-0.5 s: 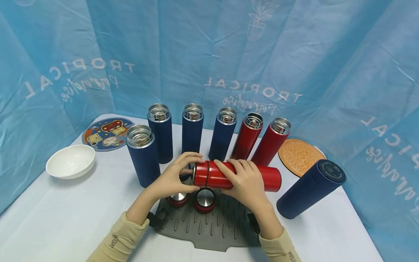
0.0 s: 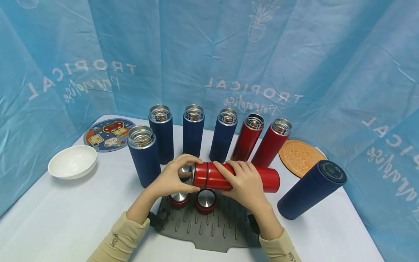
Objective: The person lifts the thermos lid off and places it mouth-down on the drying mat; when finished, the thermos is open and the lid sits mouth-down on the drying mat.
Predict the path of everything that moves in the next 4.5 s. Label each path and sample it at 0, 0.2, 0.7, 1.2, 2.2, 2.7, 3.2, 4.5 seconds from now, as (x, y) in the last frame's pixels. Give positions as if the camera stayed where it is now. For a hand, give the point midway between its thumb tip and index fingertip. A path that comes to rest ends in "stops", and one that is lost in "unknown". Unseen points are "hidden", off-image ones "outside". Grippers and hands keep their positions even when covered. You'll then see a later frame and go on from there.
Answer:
left hand: (197, 175) (197, 172) (196, 165) (198, 171) (196, 164) (198, 174) (196, 164) (195, 169)

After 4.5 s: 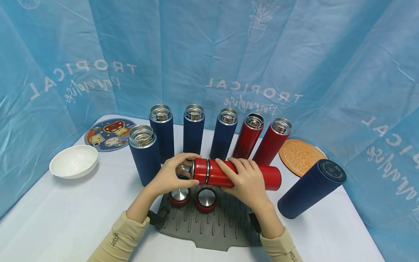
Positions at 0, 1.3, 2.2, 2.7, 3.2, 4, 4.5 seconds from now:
red thermos body: (245, 175) (287, 156) (288, 161) stops
red thermos lid: (200, 171) (192, 164) (197, 168) (200, 170) (225, 187) (237, 208) (235, 208)
left hand: (195, 168) (189, 159) (194, 163) (196, 166) (225, 184) (236, 207) (235, 207)
right hand: (214, 173) (285, 147) (291, 153) (288, 151) (284, 149) (290, 152) (319, 150)

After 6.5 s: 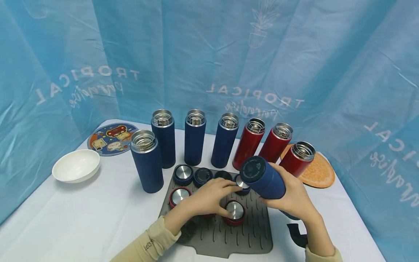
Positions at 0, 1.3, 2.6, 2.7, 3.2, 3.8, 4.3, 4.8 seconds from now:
navy blue thermos body: (274, 187) (253, 188) (252, 182) (252, 182) (252, 181) (256, 181) stops
navy blue thermos lid: (255, 171) (213, 180) (211, 175) stops
left hand: (233, 202) (211, 180) (208, 168) (207, 168) (208, 167) (210, 178) (207, 170) (209, 174)
right hand: (259, 180) (224, 186) (222, 178) (222, 178) (222, 178) (225, 179) stops

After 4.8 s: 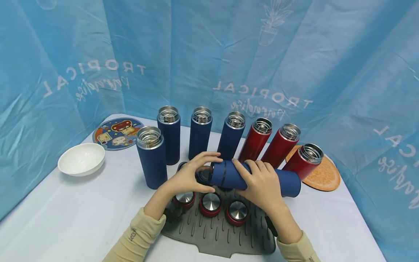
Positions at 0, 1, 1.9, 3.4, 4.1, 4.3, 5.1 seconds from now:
navy blue thermos body: (262, 180) hidden (260, 178) (260, 184) (300, 192) (310, 196) (314, 199)
navy blue thermos lid: (217, 173) (214, 172) (215, 171) (214, 175) (207, 166) (208, 168) (243, 190)
left hand: (214, 173) (211, 160) (212, 164) (213, 172) (207, 166) (208, 167) (241, 189)

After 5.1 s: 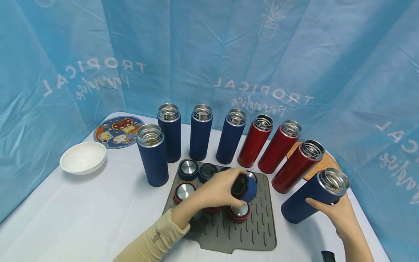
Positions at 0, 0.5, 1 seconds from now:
navy blue thermos lid: (244, 188) (280, 220) (276, 223)
left hand: (242, 187) (277, 222) (273, 224)

